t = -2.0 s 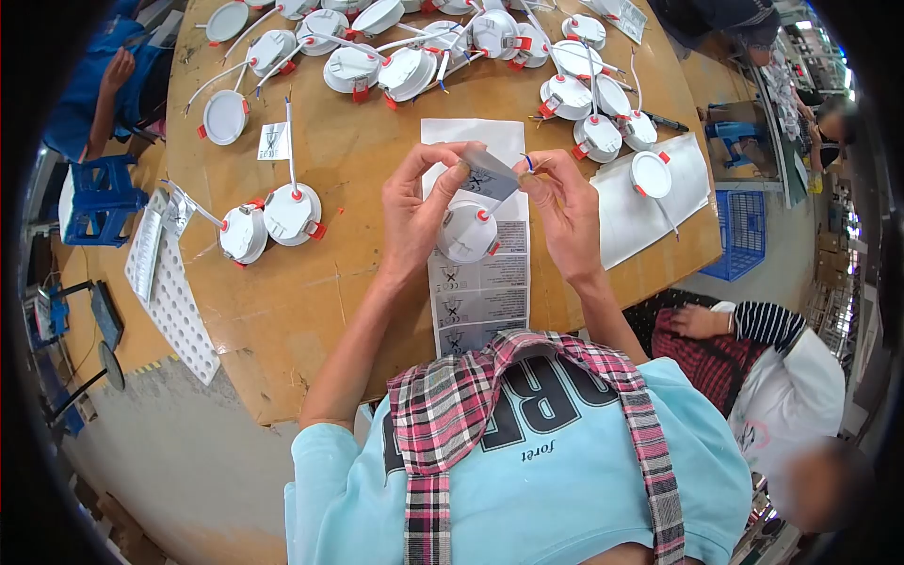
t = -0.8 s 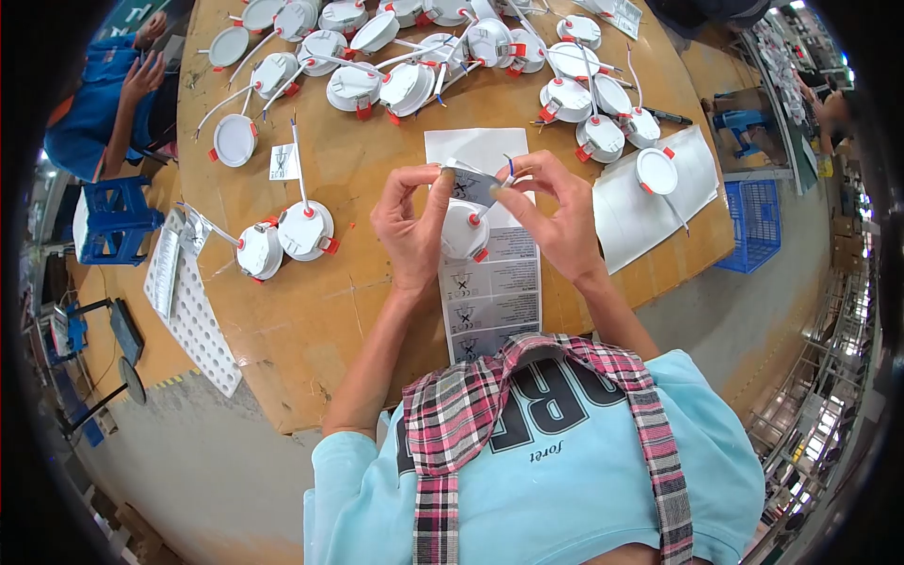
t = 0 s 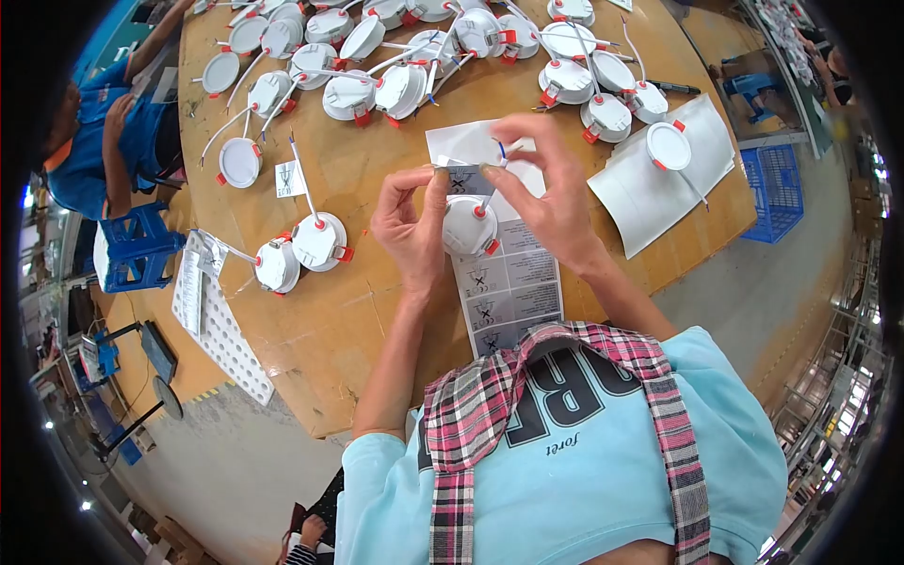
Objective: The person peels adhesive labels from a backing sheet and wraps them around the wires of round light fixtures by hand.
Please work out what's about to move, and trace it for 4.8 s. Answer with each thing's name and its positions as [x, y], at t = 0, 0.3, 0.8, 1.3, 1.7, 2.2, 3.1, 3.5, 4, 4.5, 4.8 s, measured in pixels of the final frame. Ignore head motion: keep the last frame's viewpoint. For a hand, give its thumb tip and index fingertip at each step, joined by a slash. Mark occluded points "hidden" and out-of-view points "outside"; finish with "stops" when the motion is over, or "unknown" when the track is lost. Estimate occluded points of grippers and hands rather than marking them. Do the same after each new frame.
round white light fixture with red clips: [468, 226] [467, 226] [451, 233] [444, 235] [441, 238] [437, 245] [449, 244] [430, 244] [432, 246] [428, 241] [434, 228]
silver printed adhesive label: [468, 177] [469, 176] [444, 192] [449, 197] [453, 191] [449, 198] [448, 170] [430, 164] [438, 173] [422, 171] [406, 164]
left hand: [435, 175]/[432, 176] [449, 182]/[443, 178] [423, 184]/[441, 182] [437, 182]/[453, 182] [439, 181]/[453, 181] [438, 185]/[447, 186] [404, 163]/[433, 155] [423, 165]/[432, 164] [409, 157]/[419, 154] [390, 156]/[403, 151] [392, 156]/[397, 145]
right hand: [493, 168]/[503, 134] [494, 185]/[479, 167] [462, 188]/[464, 178] [461, 191]/[461, 182] [458, 184]/[456, 169] [455, 189]/[453, 175] [434, 155]/[441, 142] [420, 142]/[421, 122] [445, 142]/[443, 115] [432, 141]/[446, 96] [427, 168]/[438, 149]

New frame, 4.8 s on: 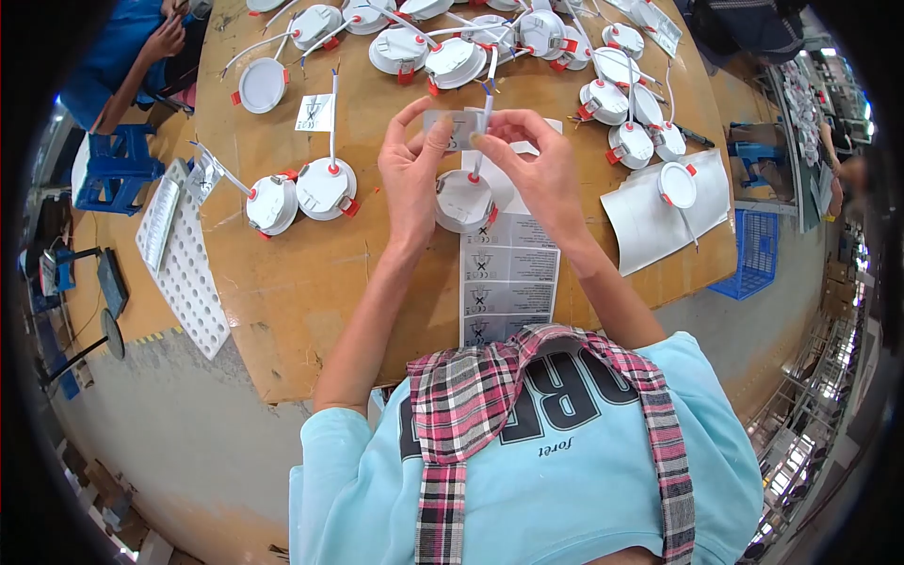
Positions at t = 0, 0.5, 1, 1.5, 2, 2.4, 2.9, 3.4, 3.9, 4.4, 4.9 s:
round white light fixture with red clips: [462, 201] [462, 203] [469, 222] [451, 228] [452, 210] [459, 218] [463, 230] [466, 232] [457, 236] [434, 241] [425, 222]
silver printed adhesive label: [452, 130] [458, 132] [466, 149] [480, 150] [487, 135] [483, 147] [484, 162] [490, 157] [473, 164] [430, 181] [415, 145]
left hand: [442, 117]/[445, 110] [435, 121]/[446, 127] [451, 130]/[457, 132] [459, 133]/[462, 135] [473, 204]/[435, 155] [485, 240]/[464, 186] [452, 156]/[456, 158] [460, 157]/[463, 158] [460, 157]/[464, 158] [452, 153]/[456, 151] [458, 234]/[435, 181]
right hand: [476, 139]/[486, 125] [476, 123]/[476, 130] [476, 137]/[477, 150] [473, 157]/[473, 159] [491, 148]/[486, 155] [486, 160]/[485, 161] [477, 169]/[470, 167] [478, 173]/[479, 167] [489, 164]/[494, 164] [475, 167]/[484, 167] [460, 134]/[455, 141]

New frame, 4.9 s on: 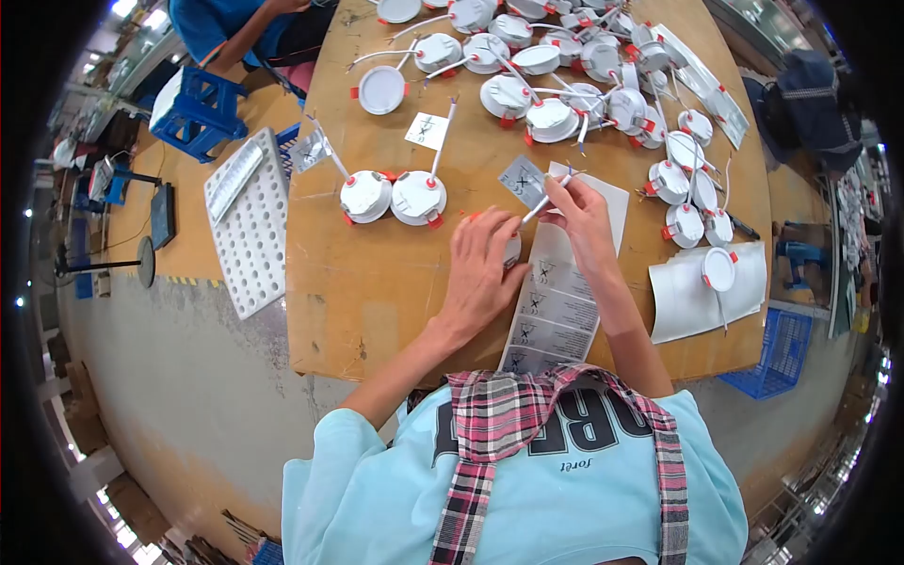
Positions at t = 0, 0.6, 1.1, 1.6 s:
round white light fixture with red clips: [501, 249] [452, 196] [422, 182] [422, 182]
silver printed adhesive label: [524, 181] [485, 130] [449, 84] [449, 84]
round white light fixture with red clips: [418, 198] [418, 198] [418, 198] [391, 160]
round white light fixture with red clips: [364, 195] [364, 195] [364, 195] [354, 131]
round white light fixture with red clips: [583, 103] [583, 103] [583, 103] [602, 119]
left hand: [523, 268]/[518, 217] [463, 214]/[461, 173] [496, 220]/[495, 182] [420, 163]/[370, 122]
right hand: [546, 183]/[540, 188] [545, 199]/[543, 192] [581, 151]/[571, 131] [664, 67]/[655, 65]

